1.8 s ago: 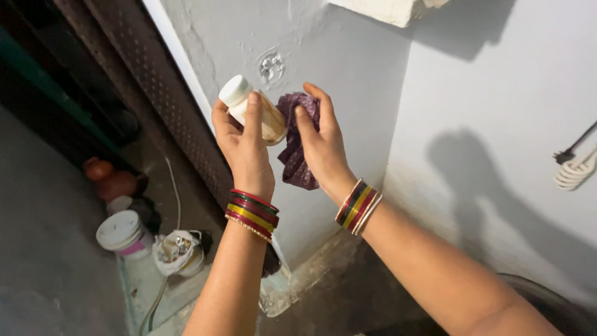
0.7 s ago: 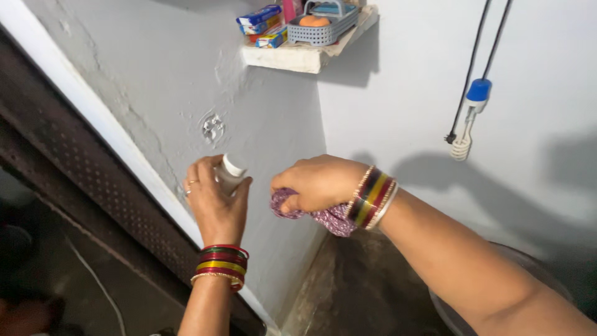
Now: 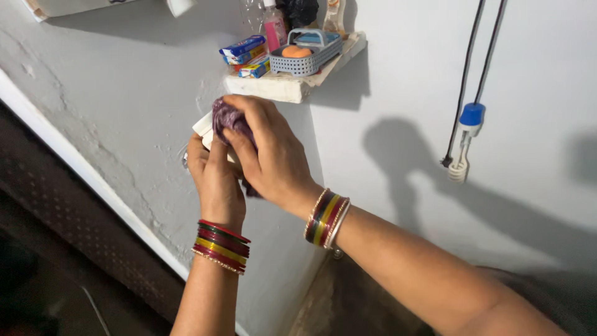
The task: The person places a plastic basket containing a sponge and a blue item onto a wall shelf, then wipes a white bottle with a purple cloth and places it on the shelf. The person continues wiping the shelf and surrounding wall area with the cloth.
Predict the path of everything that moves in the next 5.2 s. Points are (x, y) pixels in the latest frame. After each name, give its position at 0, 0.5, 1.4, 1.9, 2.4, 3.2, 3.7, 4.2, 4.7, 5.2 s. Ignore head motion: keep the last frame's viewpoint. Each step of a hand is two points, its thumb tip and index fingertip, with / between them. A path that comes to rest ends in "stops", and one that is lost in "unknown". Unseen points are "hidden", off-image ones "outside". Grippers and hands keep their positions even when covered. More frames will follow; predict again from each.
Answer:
white plastic bottle with orange label: (213, 136) (262, 108) (325, 130) (307, 137) (263, 148) (265, 155) (271, 157) (260, 170) (234, 175) (197, 204)
purple patterned cloth: (230, 126) (296, 84) (335, 75) (316, 94) (296, 123) (305, 130) (304, 128) (285, 141) (256, 188) (223, 196)
left hand: (218, 132)/(222, 124) (249, 91)/(252, 86) (316, 112)/(314, 108) (289, 118)/(295, 113) (246, 130)/(256, 127) (252, 134)/(254, 136) (257, 136)/(255, 134) (275, 164)/(254, 147) (250, 178)/(235, 164) (205, 204)/(195, 194)
right hand: (236, 126)/(240, 96) (304, 52)/(287, 50) (348, 48)/(339, 50) (310, 89)/(307, 82) (290, 140)/(286, 110) (310, 108)/(289, 118) (301, 129)/(288, 122) (283, 156)/(276, 127) (262, 201)/(244, 177) (221, 207)/(219, 178)

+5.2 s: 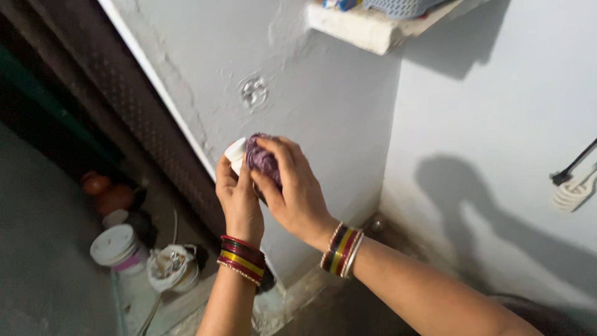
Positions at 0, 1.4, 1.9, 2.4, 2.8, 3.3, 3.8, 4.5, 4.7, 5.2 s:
white plastic bottle with orange label: (240, 157) (192, 214) (215, 198) (289, 125) outside outside outside outside outside outside
purple patterned cloth: (263, 161) (242, 243) (281, 249) (339, 179) (429, 45) (415, 17) (423, 13) (415, 18) stops
left hand: (247, 160)/(241, 145) (186, 208)/(175, 189) (201, 187)/(198, 168) (299, 138)/(288, 109) outside outside outside outside outside outside
right hand: (258, 171)/(264, 140) (237, 217)/(226, 223) (260, 213)/(267, 227) (322, 152)/(325, 132) (407, 9)/outside outside outside outside outside outside/(423, 2)

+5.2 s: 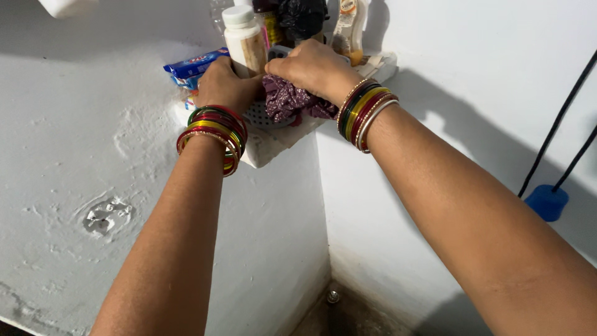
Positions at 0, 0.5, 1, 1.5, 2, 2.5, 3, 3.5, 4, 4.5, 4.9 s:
white plastic bottle with orange label: (244, 41) (245, 26) (304, 24) (364, 26) (352, 26) (351, 37) (349, 43) (351, 38) (350, 45) stops
purple patterned cloth: (292, 100) (297, 94) (334, 85) (367, 87) (363, 79) (364, 82) (366, 82) (377, 78) (382, 121) (296, 300) outside
left hand: (267, 75)/(238, 65) (269, 60)/(237, 40) (300, 31)/(303, 49) (333, 64)/(327, 29) (334, 69)/(318, 67) (333, 71)/(321, 65) (333, 70)/(321, 64) (332, 62)/(318, 52) (330, 68)/(328, 51) (289, 296)/(263, 268) outside
right hand: (271, 66)/(297, 82) (279, 57)/(291, 68) (311, 58)/(314, 47) (351, 63)/(370, 42) (343, 58)/(358, 50) (346, 65)/(363, 59) (347, 66)/(365, 61) (355, 56)/(379, 58) (349, 104)/(354, 101) (277, 290)/(286, 288) outside

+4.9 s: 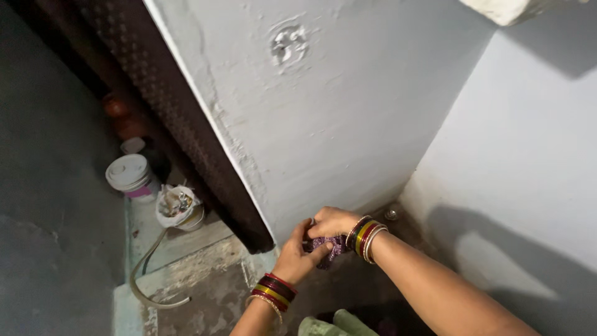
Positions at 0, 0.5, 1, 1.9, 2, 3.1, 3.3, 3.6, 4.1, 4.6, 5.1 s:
purple patterned cloth: (326, 248) (306, 247) (320, 213) (541, 23) (494, 61) outside outside outside outside (572, 75) (592, 1)
left hand: (329, 246)/(309, 219) (305, 248)/(298, 237) (314, 213)/(301, 187) (442, 38)/outside (445, 37)/outside outside outside outside outside (555, 49)/outside outside
right hand: (312, 234)/(321, 235) (284, 228)/(302, 233) (304, 201)/(302, 192) (510, 42)/(541, 7) (481, 73)/(495, 39) outside outside outside outside outside/(564, 40) (562, 22)/outside

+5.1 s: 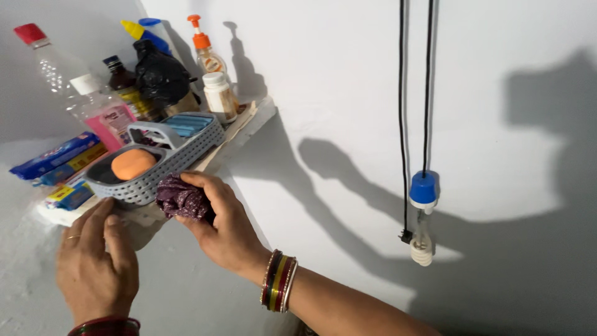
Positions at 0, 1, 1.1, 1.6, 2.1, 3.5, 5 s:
purple patterned cloth: (184, 200) (161, 227) (157, 254) (205, 260) (139, 261) (207, 191) (283, 129)
left hand: (108, 218)/(109, 207) (94, 230)/(116, 217) (95, 230)/(118, 216) (96, 231)/(121, 216) (75, 223)/(119, 216) (108, 213)/(141, 213) (236, 199)/(234, 194)
right hand: (179, 217)/(185, 177) (177, 250)/(155, 210) (172, 265)/(152, 226) (210, 246)/(197, 236) (155, 271)/(125, 240) (193, 219)/(206, 181) (275, 137)/(291, 119)

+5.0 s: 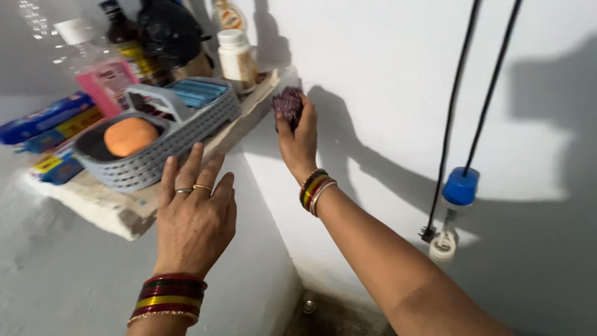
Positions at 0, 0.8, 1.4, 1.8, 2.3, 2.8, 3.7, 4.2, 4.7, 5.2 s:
purple patterned cloth: (288, 106) (224, 143) outside outside outside outside (95, 241) (147, 248) (130, 215) (159, 243)
left hand: (228, 190)/(227, 184) (241, 178)/(212, 144) outside/(83, 316) outside outside outside outside/(57, 273) (60, 249)/(90, 209) (79, 237)/(86, 207) (84, 222)/(85, 212)
right hand: (279, 116)/(298, 95) (235, 164)/(232, 125) outside/(46, 319) outside outside outside (111, 257)/(67, 236) (166, 257)/(131, 236) (132, 236)/(109, 206) (160, 257)/(146, 231)

